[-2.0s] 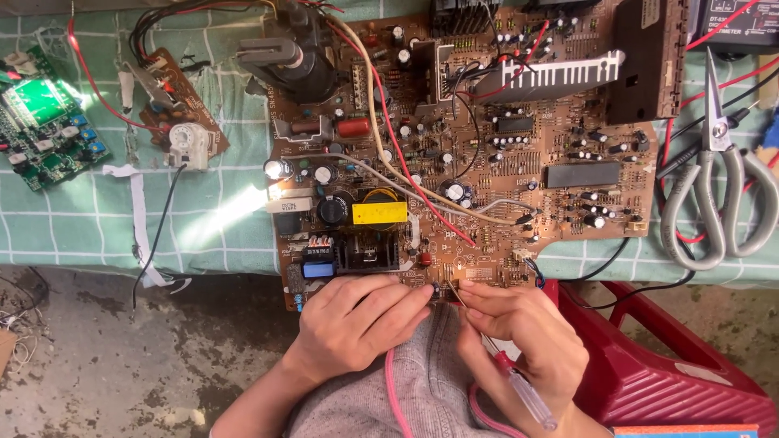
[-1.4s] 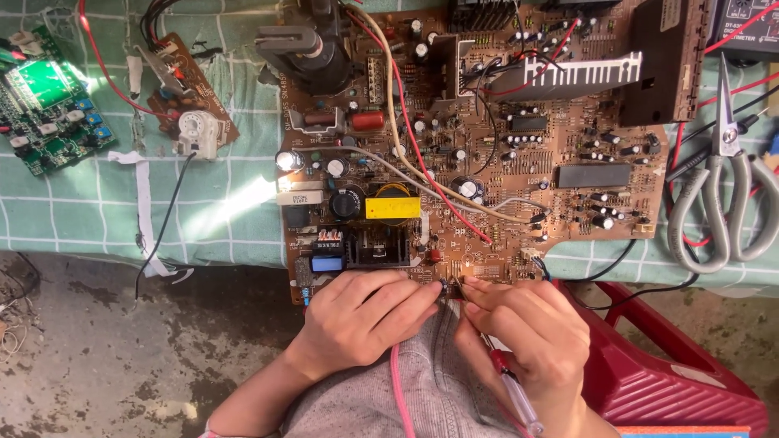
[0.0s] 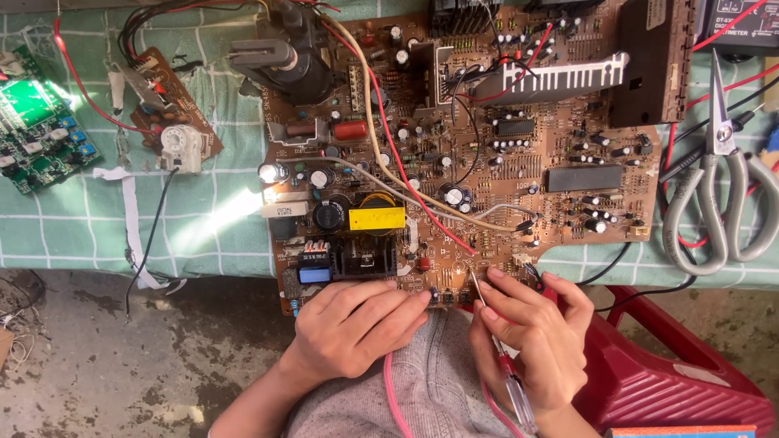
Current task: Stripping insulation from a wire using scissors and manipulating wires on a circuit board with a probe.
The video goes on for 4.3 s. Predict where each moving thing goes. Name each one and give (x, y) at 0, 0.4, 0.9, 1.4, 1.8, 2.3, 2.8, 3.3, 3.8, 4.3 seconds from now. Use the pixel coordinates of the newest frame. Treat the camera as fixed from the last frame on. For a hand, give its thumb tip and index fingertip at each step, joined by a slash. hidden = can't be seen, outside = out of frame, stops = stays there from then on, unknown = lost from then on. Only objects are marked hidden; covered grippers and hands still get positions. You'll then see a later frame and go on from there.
tester screwdriver with clear and red handle: (503, 359) (507, 353) (507, 354) (509, 353) (508, 351) (503, 352) (502, 353) (487, 353) (482, 351) (489, 349)
right hand: (476, 304)/(486, 324) (480, 302)/(489, 320) (479, 300)/(485, 322) (477, 303)/(488, 322) (476, 305)/(483, 319) (474, 302)/(480, 317) (475, 302)/(478, 318) (451, 303)/(459, 320) (447, 297)/(452, 314) (450, 299)/(452, 310)

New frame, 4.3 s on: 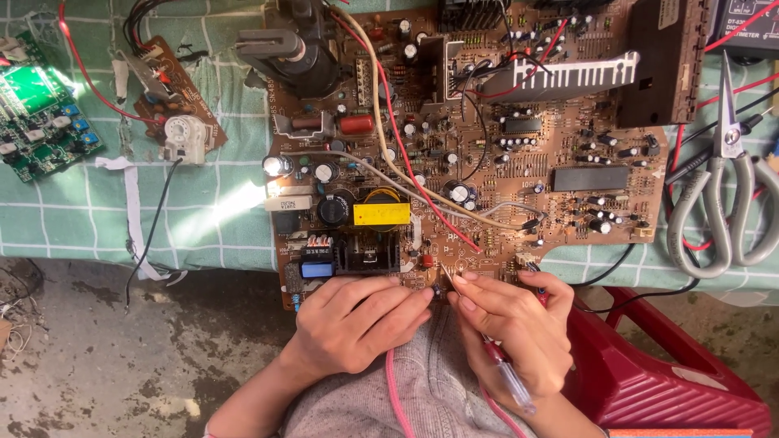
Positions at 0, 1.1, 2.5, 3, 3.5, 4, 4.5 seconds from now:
left hand: (429, 310)/(428, 291) (428, 311)/(427, 292) (429, 302)/(426, 288) (447, 258)/(434, 256) (445, 257)/(434, 253) stops
right hand: (452, 297)/(453, 307) (450, 296)/(453, 309) (459, 289)/(462, 296) (468, 299)/(467, 301) (469, 299)/(469, 303) (465, 295)/(468, 302) (463, 299)/(467, 305)

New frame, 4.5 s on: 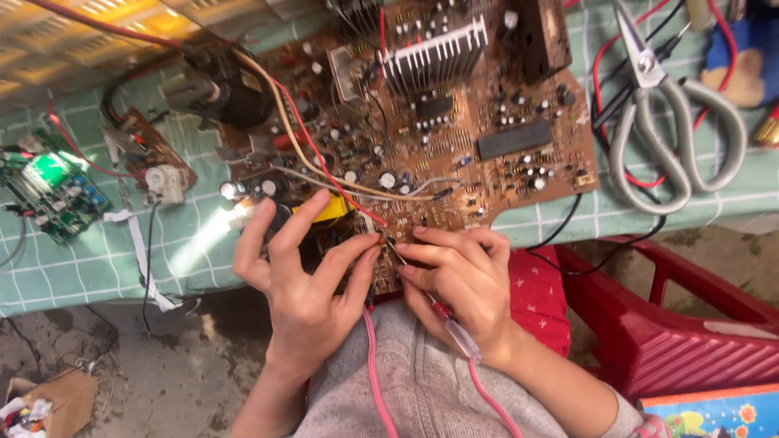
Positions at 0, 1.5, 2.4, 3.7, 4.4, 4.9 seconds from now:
tester screwdriver with clear and red handle: (438, 309) (477, 333) (423, 340) (444, 298) (453, 294) (457, 292)
left hand: (376, 236)/(370, 237) (271, 317)/(288, 291) (396, 327)/(373, 280) (399, 286)/(379, 251) stops
right hand: (404, 271)/(411, 277) (421, 299)/(431, 308) (392, 293)/(399, 289) (410, 283)/(421, 273) (419, 273)/(428, 267) (422, 271)/(430, 267)

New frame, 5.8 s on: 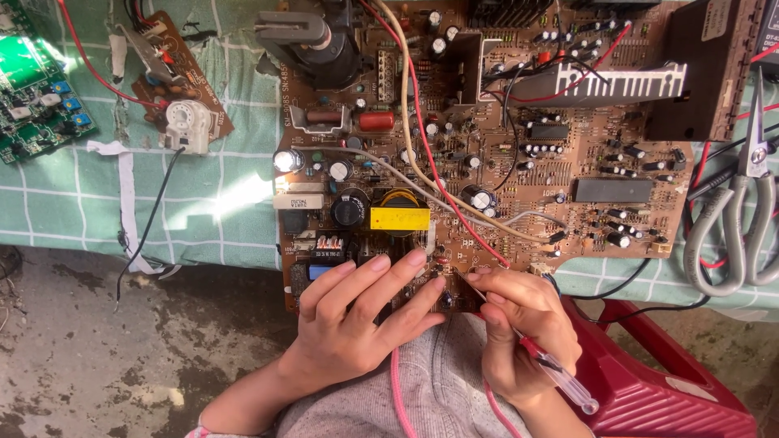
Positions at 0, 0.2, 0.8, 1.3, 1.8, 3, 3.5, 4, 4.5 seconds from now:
tester screwdriver with clear and red handle: (529, 346) (529, 346) (514, 367) (495, 358) (492, 363) (491, 366) (485, 364) (496, 364) (500, 362)
left hand: (450, 315)/(443, 277) (451, 315)/(443, 277) (437, 318)/(433, 292) (420, 321)/(421, 279) (425, 317)/(421, 280) (429, 314)/(432, 280) (432, 312)/(428, 278) (432, 313)/(428, 278) (435, 303)/(438, 266)
right hand: (494, 311)/(496, 308) (495, 309)/(496, 308) (479, 342)/(490, 324) (461, 324)/(467, 305) (448, 327)/(463, 308) (452, 330)/(467, 313) (452, 326)/(468, 312) (461, 325)/(475, 312) (465, 327)/(477, 311)

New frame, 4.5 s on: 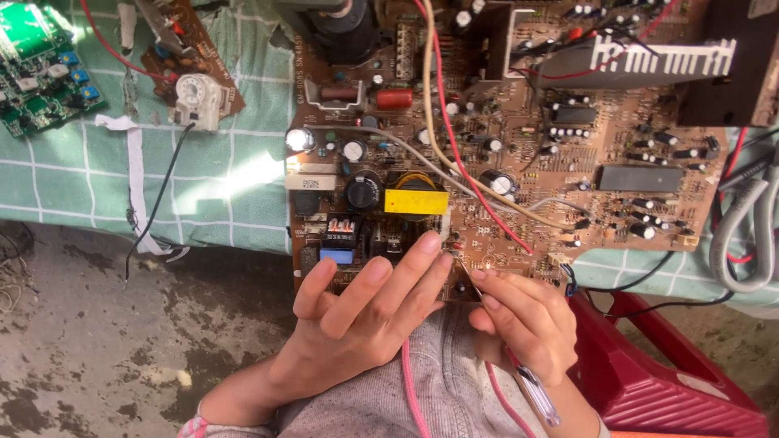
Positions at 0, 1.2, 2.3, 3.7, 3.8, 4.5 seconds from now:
left hand: (445, 291)/(450, 254) (450, 310)/(441, 269) (443, 306)/(442, 266) (448, 305)/(453, 263) (447, 305)/(453, 264) (447, 306)/(436, 257)
right hand: (476, 317)/(489, 301) (471, 315)/(483, 299) (457, 316)/(476, 299) (469, 316)/(479, 301) (468, 318)/(479, 303) (462, 322)/(474, 308)

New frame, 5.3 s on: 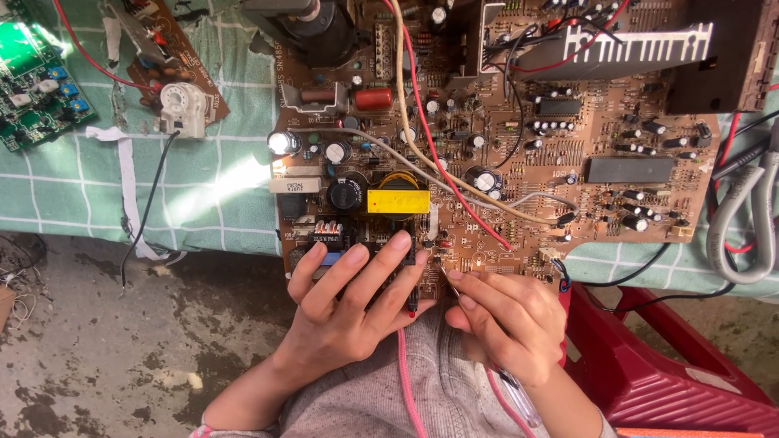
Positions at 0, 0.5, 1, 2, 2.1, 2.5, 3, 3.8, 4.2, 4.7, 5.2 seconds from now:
tester screwdriver with clear and red handle: (492, 356) (491, 355) (486, 347) (493, 359) (493, 358) (494, 364) (497, 364) (476, 368) (466, 366) (493, 369) (531, 382)
left hand: (436, 305)/(425, 253) (437, 304)/(425, 253) (438, 302)/(426, 253) (444, 307)/(442, 264) (442, 313)/(442, 264) (444, 310)/(440, 264) (444, 305)/(432, 263) (430, 309)/(423, 270) (424, 311)/(423, 272) (438, 307)/(426, 270) (437, 310)/(434, 266)
right hand: (449, 315)/(466, 302) (449, 316)/(467, 301) (446, 302)/(463, 289) (448, 316)/(469, 308) (450, 315)/(469, 309) (448, 314)/(474, 316) (452, 325)/(470, 312) (436, 322)/(455, 310) (430, 318)/(448, 311) (454, 328)/(464, 311) (489, 345)/(484, 330)

